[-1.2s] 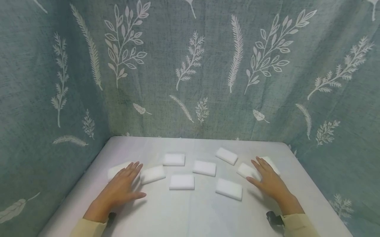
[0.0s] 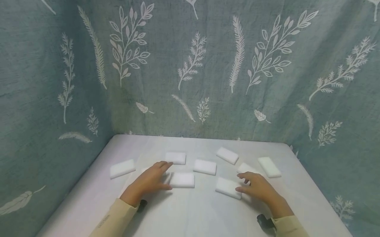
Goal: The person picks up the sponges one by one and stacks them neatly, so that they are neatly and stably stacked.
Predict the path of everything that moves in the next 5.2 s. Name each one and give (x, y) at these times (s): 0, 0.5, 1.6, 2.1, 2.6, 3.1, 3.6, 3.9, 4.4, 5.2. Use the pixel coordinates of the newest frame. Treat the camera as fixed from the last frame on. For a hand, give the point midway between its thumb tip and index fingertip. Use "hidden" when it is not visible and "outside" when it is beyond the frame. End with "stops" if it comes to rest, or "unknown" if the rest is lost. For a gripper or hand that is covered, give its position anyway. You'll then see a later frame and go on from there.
white rectangular sponge: (229, 188) (228, 187) (217, 189) (207, 190) (203, 190) (203, 192) stops
white rectangular sponge: (182, 180) (182, 180) (182, 177) (188, 176) (192, 178) (197, 180) (201, 182) stops
left hand: (167, 175) (172, 177) (171, 175) (176, 176) (180, 177) (184, 179) (189, 182) (190, 182) (189, 183) (184, 179)
right hand: (231, 181) (228, 184) (216, 188) (207, 187) (204, 187) (205, 185) stops

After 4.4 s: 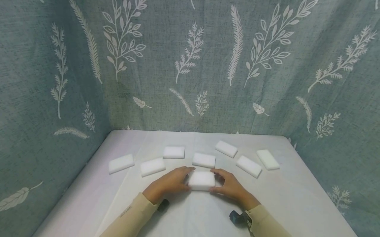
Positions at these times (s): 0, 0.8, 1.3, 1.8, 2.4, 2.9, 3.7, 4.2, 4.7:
white rectangular sponge: (153, 167) (153, 167) (153, 166) (154, 165) (153, 166) (155, 165) (167, 161) (176, 165) (186, 167)
left hand: (188, 178) (183, 174) (161, 163) (150, 166) (148, 166) (151, 165) (161, 161) (171, 166) (180, 168)

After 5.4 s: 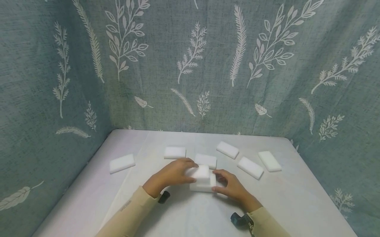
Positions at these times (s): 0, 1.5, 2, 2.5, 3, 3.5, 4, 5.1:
white rectangular sponge: (198, 172) (205, 177) stops
left hand: (192, 173) (199, 178) (197, 177) (196, 177) (189, 176) (174, 167) (154, 161) (125, 161)

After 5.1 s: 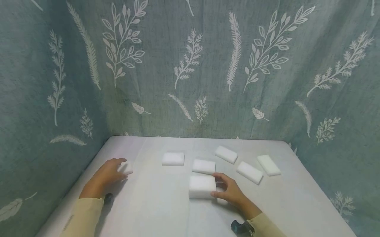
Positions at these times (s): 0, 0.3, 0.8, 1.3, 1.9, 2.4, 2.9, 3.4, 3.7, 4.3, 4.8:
white rectangular sponge: (124, 169) (122, 169) (122, 169) (127, 168) (140, 164) (149, 163) (155, 163) (164, 166) (168, 166) (179, 169) (188, 173)
left hand: (122, 168) (117, 170) (115, 171) (121, 170) (134, 165) (143, 165) (149, 164) (158, 167) (162, 168) (172, 170) (181, 174)

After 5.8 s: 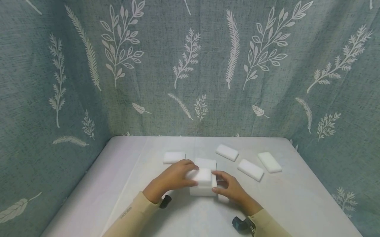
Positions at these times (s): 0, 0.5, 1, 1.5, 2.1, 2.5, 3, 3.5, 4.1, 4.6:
left hand: (193, 177) (197, 178) (199, 178) (198, 178) (195, 179) (194, 179) (195, 179) (183, 175) (173, 160) (172, 156)

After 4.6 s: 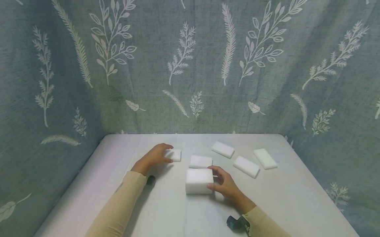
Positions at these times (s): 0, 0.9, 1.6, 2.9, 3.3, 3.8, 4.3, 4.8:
white rectangular sponge: (172, 155) (171, 156) (170, 158) (174, 158) (176, 157) (180, 159) (185, 162) (190, 166)
left hand: (168, 154) (165, 155) (164, 158) (168, 158) (170, 158) (174, 160) (179, 163) (184, 166)

